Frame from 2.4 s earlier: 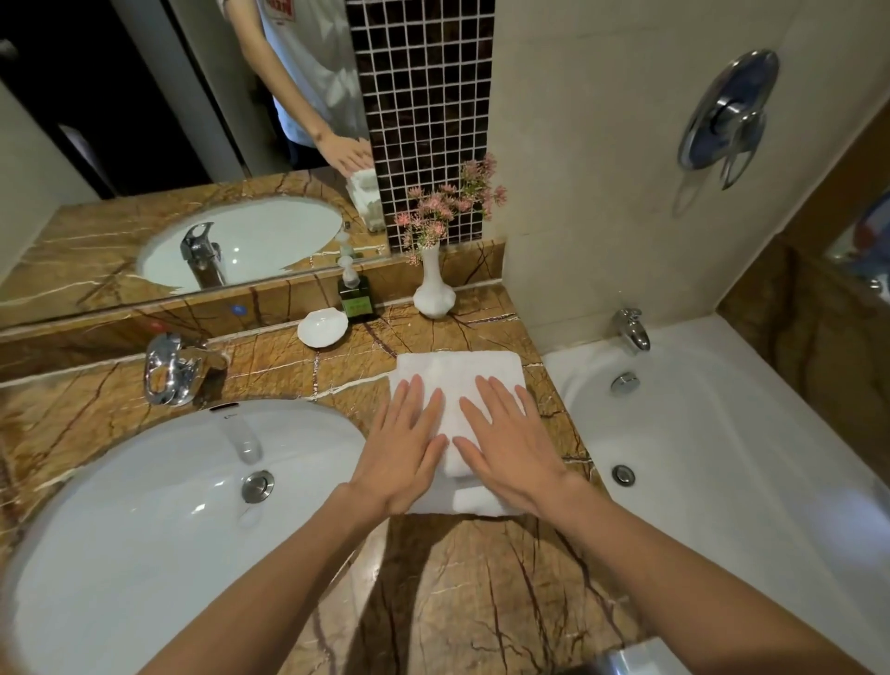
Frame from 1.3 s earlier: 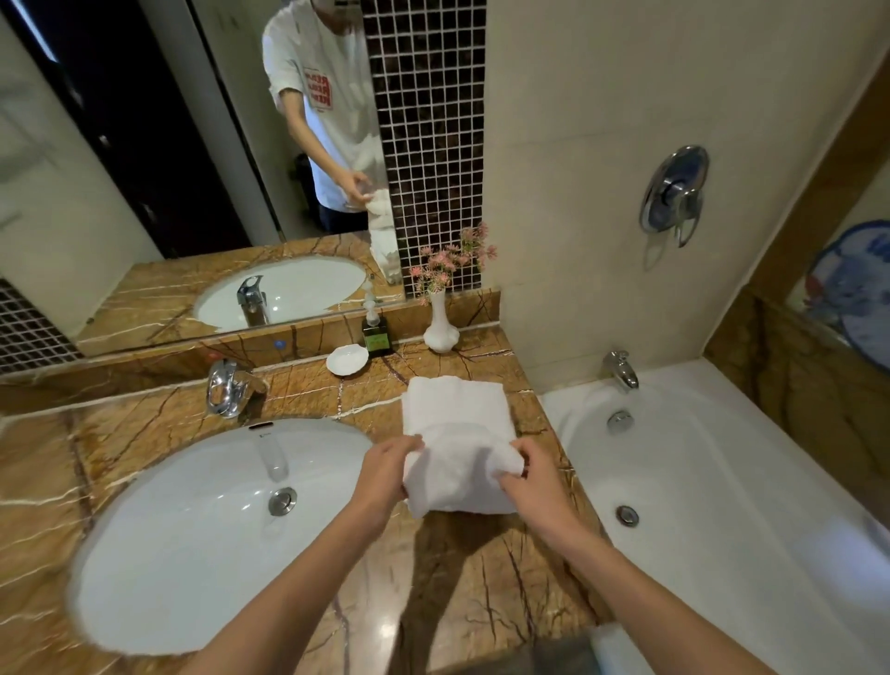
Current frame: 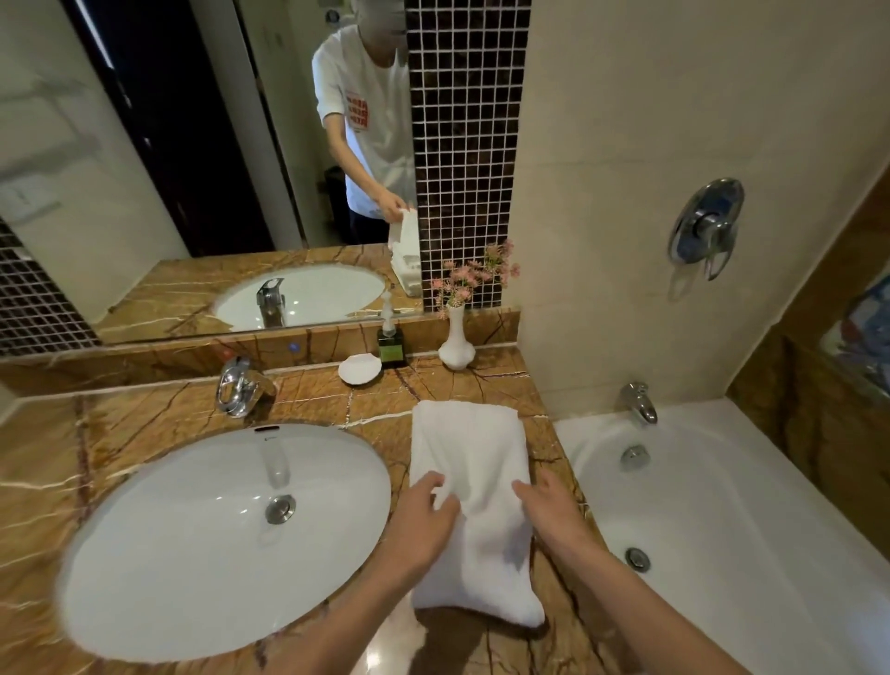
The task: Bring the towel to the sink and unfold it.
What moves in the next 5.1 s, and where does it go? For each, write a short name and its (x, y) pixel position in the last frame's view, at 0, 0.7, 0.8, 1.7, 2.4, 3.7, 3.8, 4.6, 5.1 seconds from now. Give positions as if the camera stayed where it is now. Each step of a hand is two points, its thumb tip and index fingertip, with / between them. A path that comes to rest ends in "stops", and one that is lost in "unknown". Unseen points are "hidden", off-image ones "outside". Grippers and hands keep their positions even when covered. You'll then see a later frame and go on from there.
white hand towel: (476, 508) (480, 513) (478, 492) (403, 370) (396, 329) (487, 393) (486, 385) (77, 235) outside
left hand: (455, 493)/(459, 484) (464, 427)/(477, 414) (462, 416)/(473, 402) (276, 174)/(303, 185) (209, 15)/outside (297, 84)/(364, 116) (305, 98)/(357, 125) outside unknown
right hand: (511, 482)/(531, 471) (520, 435)/(519, 447) (525, 410)/(510, 417) (432, 185)/(427, 188) (429, 0)/(473, 30) (571, 60)/(599, 104) (567, 51)/(606, 98) outside unknown

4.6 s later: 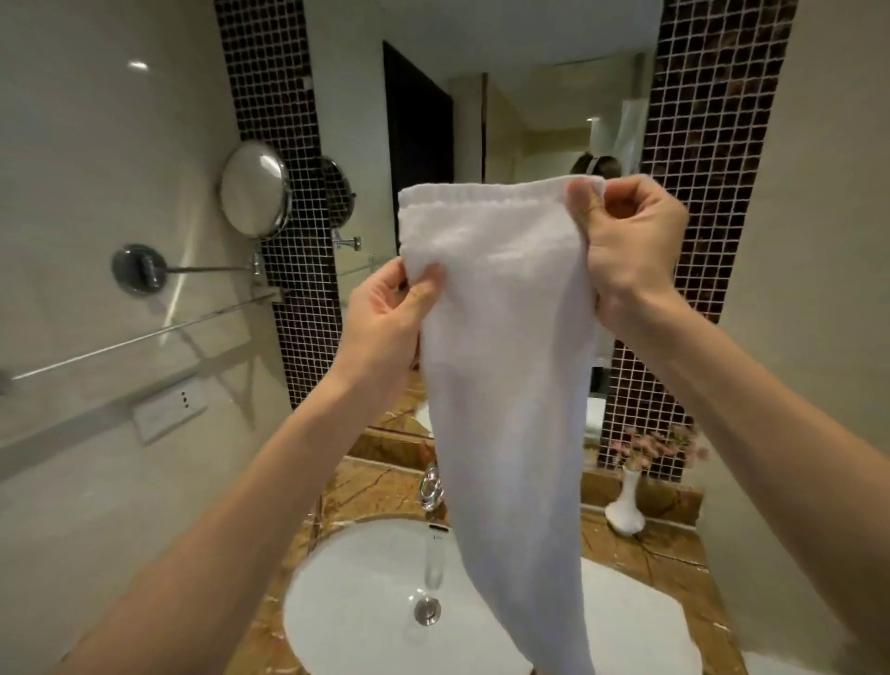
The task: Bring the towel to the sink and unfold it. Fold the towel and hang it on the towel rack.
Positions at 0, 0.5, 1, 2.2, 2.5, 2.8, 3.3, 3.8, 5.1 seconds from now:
white hand towel: (508, 418) (470, 389) (433, 468) (236, 613) (217, 627) (200, 639) (187, 668) outside outside
left hand: (441, 271)/(454, 255) (426, 223)/(429, 209) (350, 340)/(356, 324) (137, 539)/(141, 527) (115, 561)/(118, 553) (107, 590)/(105, 579) (86, 658)/(84, 651) (98, 674)/(64, 674) outside
right hand: (572, 172)/(586, 195) (537, 129)/(548, 157) (431, 245)/(445, 261) (217, 446)/(223, 451) (203, 477)/(203, 484) (188, 503)/(185, 501) (166, 559)/(161, 551) (200, 606)/(199, 605) (322, 658)/(328, 662)

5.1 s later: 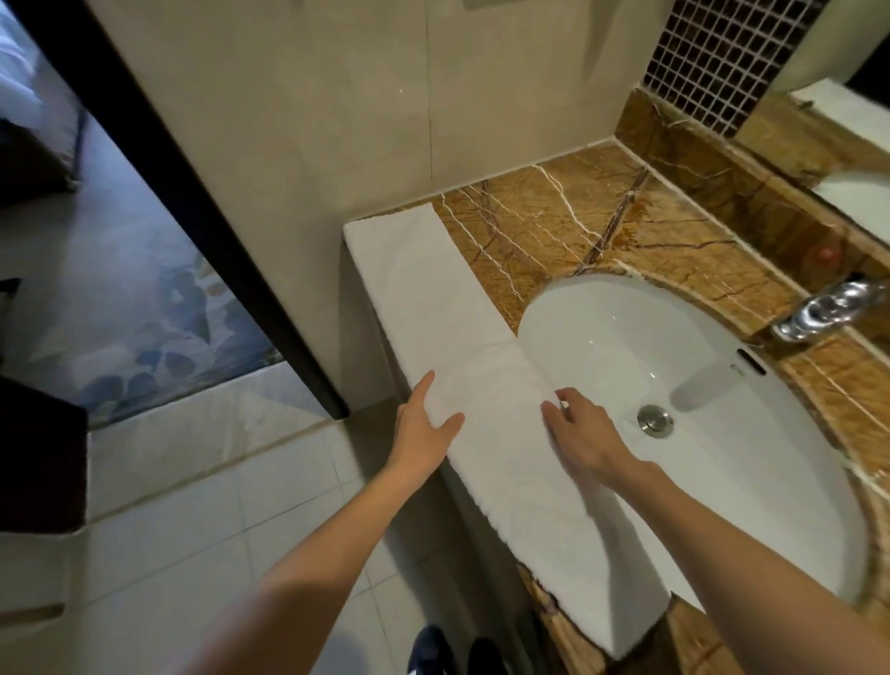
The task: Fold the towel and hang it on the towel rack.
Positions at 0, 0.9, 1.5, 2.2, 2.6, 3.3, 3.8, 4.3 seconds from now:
white hand towel: (487, 411) (503, 450) (501, 452) (544, 469) stops
left hand: (462, 411)/(431, 369) (519, 537)/(488, 477) (568, 555)/(552, 488) (744, 598)/(714, 513) outside outside outside outside
right hand: (546, 399)/(547, 404) (621, 535)/(637, 537) (581, 609)/(594, 554) (732, 665)/(742, 626) outside outside outside outside

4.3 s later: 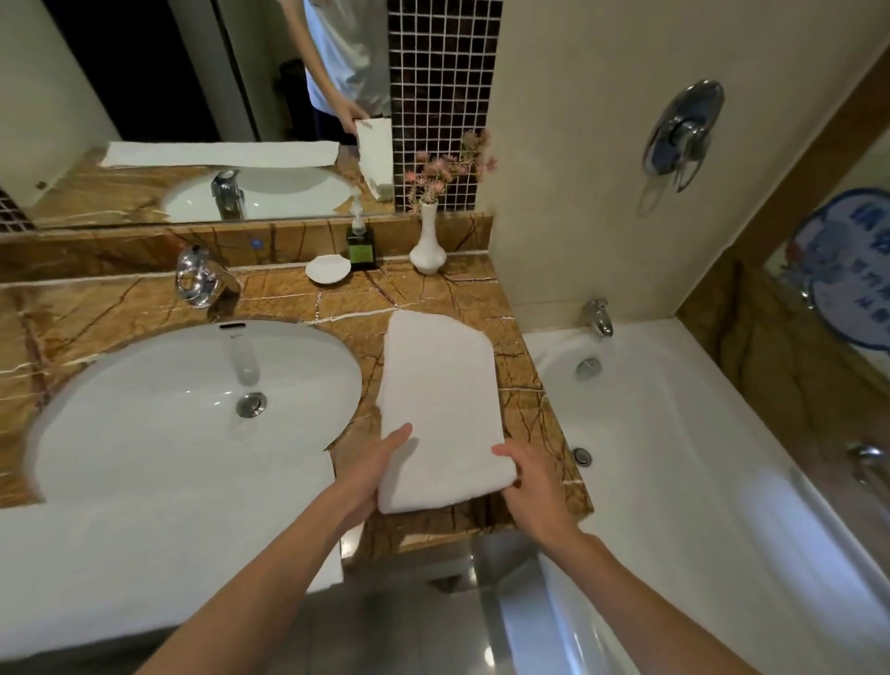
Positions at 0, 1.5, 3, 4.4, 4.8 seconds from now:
white hand towel: (442, 415) (438, 403) (429, 375) (437, 361) (404, 310)
left hand: (416, 421)/(413, 423) (422, 303)/(420, 319) (380, 275)/(386, 273) (379, 260)/(383, 255) (298, 162)/(307, 180)
right hand: (506, 481)/(491, 451) (466, 335)/(469, 342) (461, 289)/(453, 286) (469, 259)/(475, 244) (421, 164)/(415, 152)

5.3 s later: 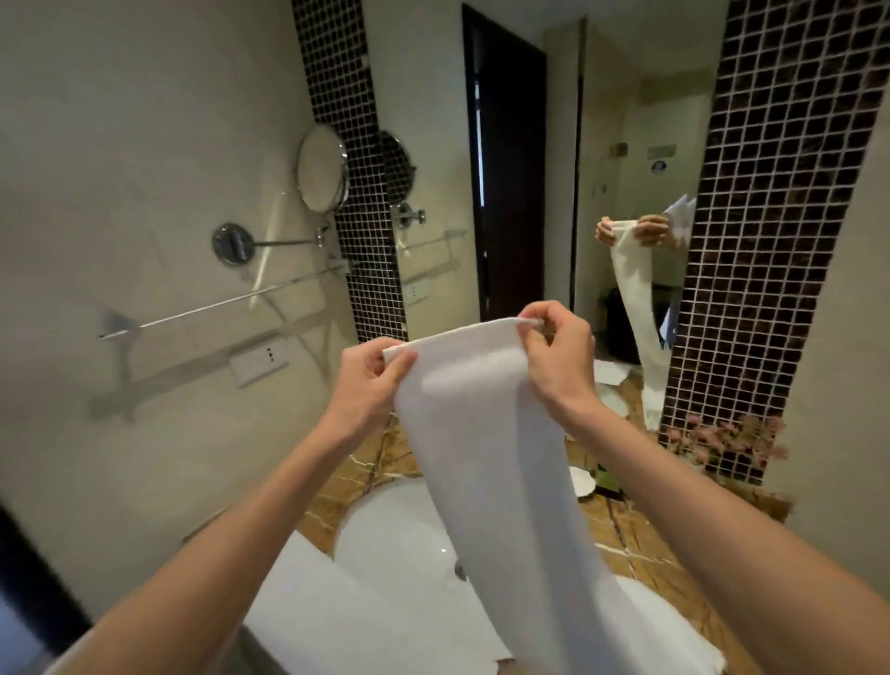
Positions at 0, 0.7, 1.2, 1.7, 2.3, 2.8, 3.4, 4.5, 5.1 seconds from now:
white hand towel: (515, 501) (411, 342) (430, 337) (365, 518) (282, 526) (241, 512) (238, 537) (259, 575) (257, 573)
left hand: (412, 352)/(420, 357) (294, 98)/(313, 113) (283, 81)/(306, 101) (250, 340)/(260, 360) (157, 395)/(168, 402) (144, 410)/(151, 435) (148, 476)/(148, 497) (191, 538)/(191, 546) (224, 528)/(212, 525)
right hand: (523, 316)/(516, 317) (476, 95)/(468, 88) (475, 73)/(472, 69) (371, 313)/(369, 311) (268, 361)/(264, 357) (238, 382)/(243, 373) (226, 434)/(222, 437) (253, 499)/(244, 503) (232, 525)/(235, 508)

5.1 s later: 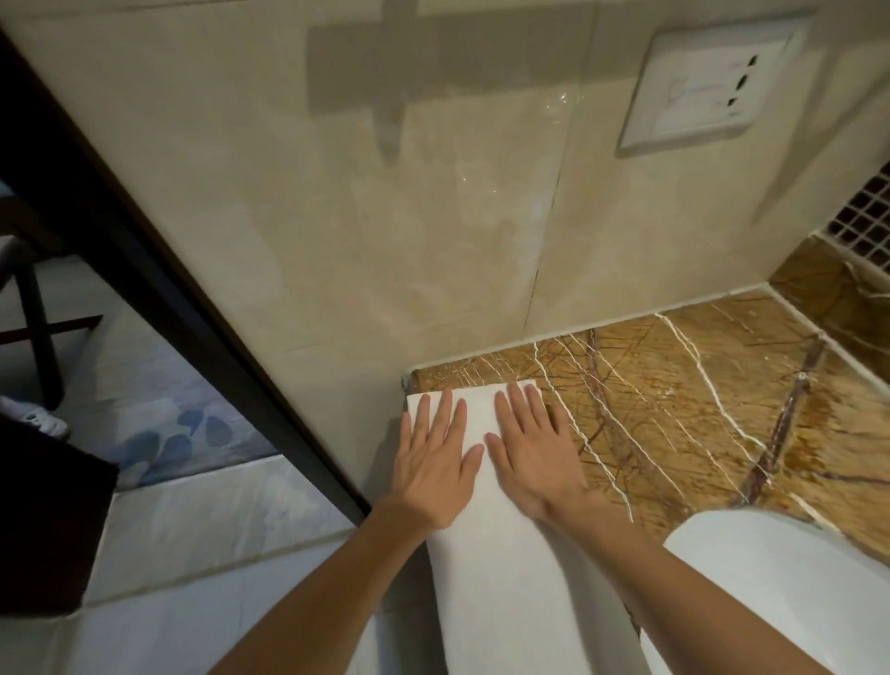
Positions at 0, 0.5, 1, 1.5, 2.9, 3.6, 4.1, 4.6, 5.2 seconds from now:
white hand towel: (503, 550) (531, 665) outside outside outside outside outside outside outside
left hand: (482, 442)/(462, 393) (484, 563)/(465, 498) outside/(526, 649) outside outside outside outside outside unknown
right hand: (492, 430)/(501, 386) (524, 564)/(533, 496) outside outside outside outside outside outside outside

